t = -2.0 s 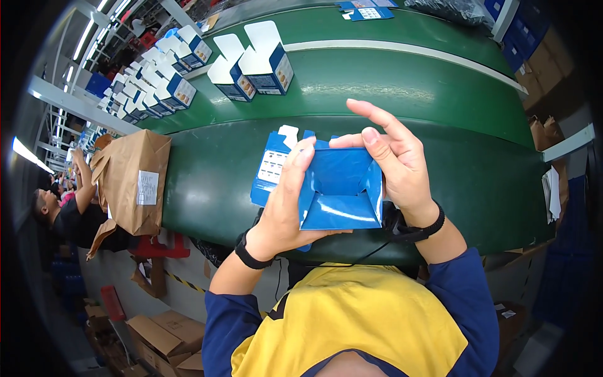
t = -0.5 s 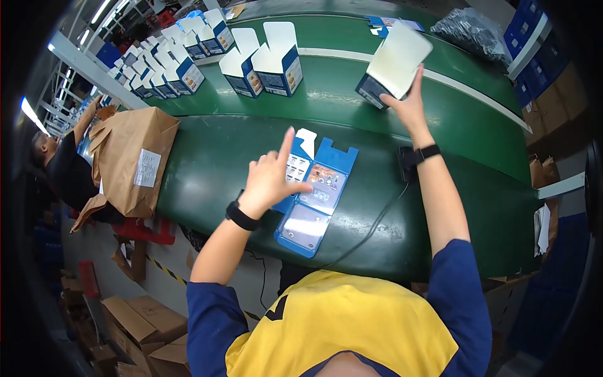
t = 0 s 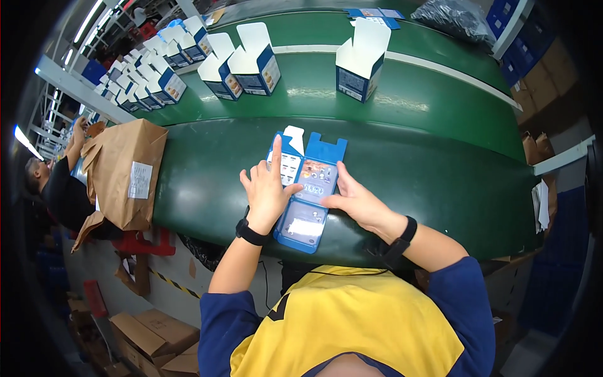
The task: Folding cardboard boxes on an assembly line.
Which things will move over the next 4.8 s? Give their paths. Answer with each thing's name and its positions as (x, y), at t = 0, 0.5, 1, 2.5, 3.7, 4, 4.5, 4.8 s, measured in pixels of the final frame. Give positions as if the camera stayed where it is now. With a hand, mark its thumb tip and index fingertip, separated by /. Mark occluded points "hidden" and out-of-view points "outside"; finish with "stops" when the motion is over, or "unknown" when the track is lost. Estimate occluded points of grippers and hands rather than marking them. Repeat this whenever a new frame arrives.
blue and white cardboard box: (303, 185) (309, 175) (310, 190) (431, 221) (436, 224) (443, 224) (476, 212) (416, 134)
left hand: (298, 190)/(276, 139) (286, 172)/(237, 143) (275, 152)/(235, 138) (362, 203)/(324, 151) (392, 238)/(413, 204) (402, 243)/(422, 199) (426, 238)/(453, 188) (349, 177)/(364, 145)
right hand: (321, 199)/(334, 157) (317, 181)/(333, 147) (319, 193)/(350, 138) (420, 261)/(394, 128) (394, 223)/(387, 168) (400, 217)/(393, 166) (509, 172)/(467, 110) (425, 144)/(404, 99)

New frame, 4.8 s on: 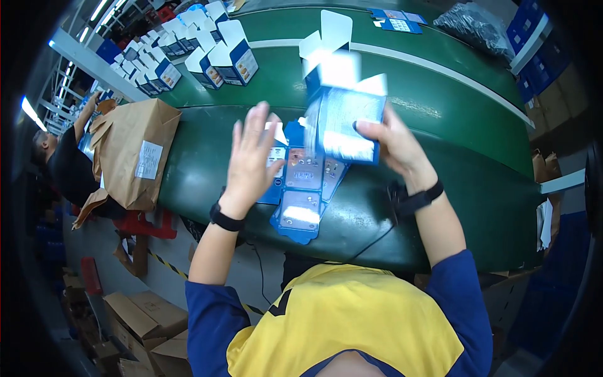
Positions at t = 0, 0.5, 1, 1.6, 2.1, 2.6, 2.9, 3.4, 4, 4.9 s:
blue and white cardboard box: (345, 118) (387, 62) stops
blue and white cardboard box: (294, 175) (294, 175) (304, 175) (380, 168) (401, 185) (388, 190) (404, 190) (410, 199) (450, 203) (416, 72)
left hand: (292, 161)/(291, 128) (280, 167)/(243, 129) (281, 153)/(252, 111) (374, 214)/(342, 141) (374, 208)/(382, 194) (375, 216)/(393, 199) (394, 230)/(389, 184) (385, 231)/(387, 180) (408, 235)/(419, 159) (343, 183)/(329, 129)
right hand: (355, 129)/(355, 90) (365, 128)/(399, 97) (336, 197)/(321, 171) (391, 227)/(429, 86) (412, 186)/(423, 92) (391, 162)/(396, 107) (404, 170)/(406, 113) (399, 188)/(397, 133) (462, 178)/(428, 117) (405, 93)/(437, 57)

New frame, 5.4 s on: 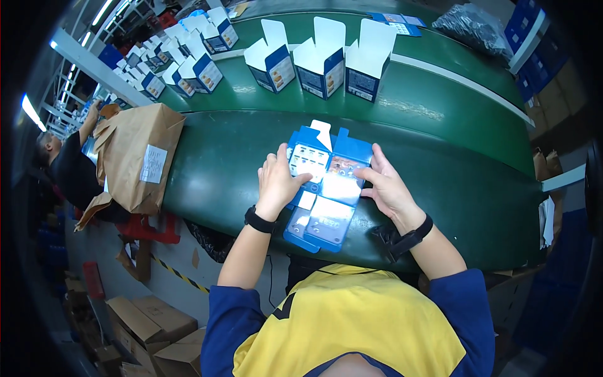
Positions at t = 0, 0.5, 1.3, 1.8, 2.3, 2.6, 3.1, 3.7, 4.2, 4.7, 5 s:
blue and white cardboard box: (328, 177) (279, 229) (423, 242) outside (473, 269) (499, 250) (466, 194) (450, 189) (451, 193) (475, 180) (484, 201)
left hand: (308, 179)/(283, 142) (301, 136)/(288, 130) (438, 253)/(424, 150) (365, 224)/(326, 244) (400, 210)/(440, 196) (399, 222)/(453, 222) (417, 225)/(430, 189) (411, 234)/(422, 169) (404, 238)/(421, 172) (441, 249)/(416, 157) (475, 260)/(452, 113)
right hand: (355, 170)/(373, 148) (350, 211)/(351, 162) (421, 142)/(442, 78) (450, 328)/(429, 125) (463, 200)/(461, 88) (514, 175)/(459, 90) (434, 153)/(432, 101) (414, 176)/(400, 140) (453, 145)/(425, 136) (469, 183)/(447, 164) (470, 166)/(447, 149)

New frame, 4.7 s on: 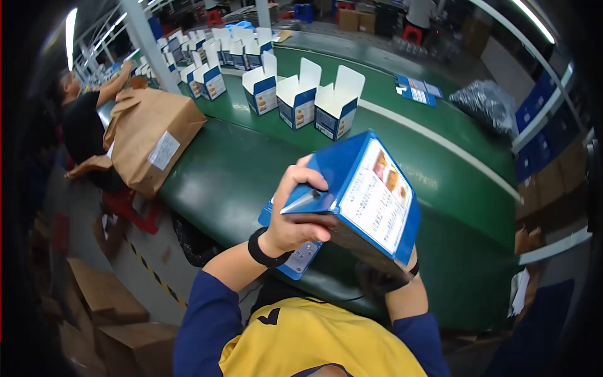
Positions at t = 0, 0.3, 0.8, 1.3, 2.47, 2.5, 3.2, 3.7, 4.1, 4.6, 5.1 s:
blue and white cardboard box: (356, 203) (376, 229) (383, 162) (407, 145) stops
blue and white cardboard box: (297, 256) (297, 256) (297, 256) (314, 224) (356, 233) (355, 232) (371, 225) (372, 226) (393, 224) (372, 222) (372, 227)
left hand: (327, 252)/(320, 181) (355, 270)/(359, 154) (319, 182)/(349, 155) (304, 222)/(294, 171) (352, 276)/(359, 221) (356, 275)/(359, 222) (337, 248)/(328, 180) (344, 257)/(325, 180) (360, 248)/(356, 197) (340, 227)/(362, 228) (346, 258)/(361, 215)
right hand: (380, 216)/(364, 198) (398, 208)/(382, 191) (399, 174)/(399, 152) (392, 179)/(420, 171) (361, 238)/(408, 165) (366, 242)/(410, 164) (375, 286)/(395, 173) (408, 274)/(407, 177) (420, 221)/(450, 172) (397, 256)/(397, 232) (405, 235)/(408, 228)

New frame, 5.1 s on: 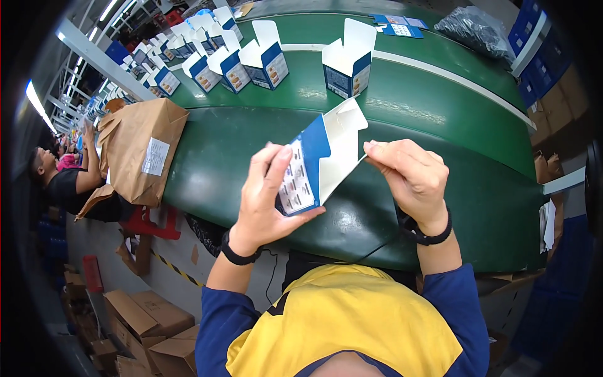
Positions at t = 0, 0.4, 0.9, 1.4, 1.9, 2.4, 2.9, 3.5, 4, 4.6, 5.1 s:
blue and white cardboard box: (318, 162) (325, 155) (342, 167) (353, 178) (361, 184) (351, 173) (352, 175) (365, 178) (377, 209) (380, 206) (388, 205)
left hand: (315, 206)/(294, 151) (327, 211)/(244, 145) (351, 216)/(281, 147) (360, 218)/(350, 171) (366, 219)/(355, 175) (359, 213)/(351, 161) (361, 216)/(351, 148) (374, 222)/(370, 161) (377, 236)/(373, 194) (377, 240)/(391, 181) (385, 241)/(403, 156)
right hand: (369, 165)/(366, 154) (374, 164)/(391, 98) (365, 170)/(363, 110) (386, 169)/(374, 117) (360, 174)/(385, 110) (390, 149)/(374, 111) (380, 178)/(391, 104) (379, 172)/(370, 133) (392, 199)/(389, 152) (376, 204)/(375, 160) (381, 207)/(382, 155)

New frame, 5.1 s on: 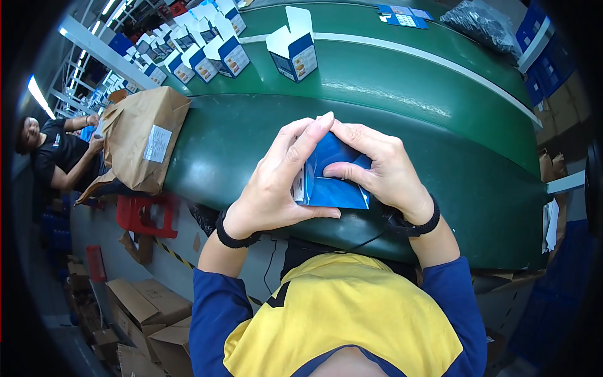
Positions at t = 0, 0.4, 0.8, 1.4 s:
blue and white cardboard box: (332, 172) (347, 172) (352, 173) (343, 157)
left hand: (336, 211)/(332, 118) (352, 216)/(326, 106) (355, 198)/(304, 109) (326, 180)/(343, 187)
right hand: (328, 175)/(326, 124) (362, 147)/(354, 103) (387, 131)/(376, 92) (375, 126)/(353, 108)

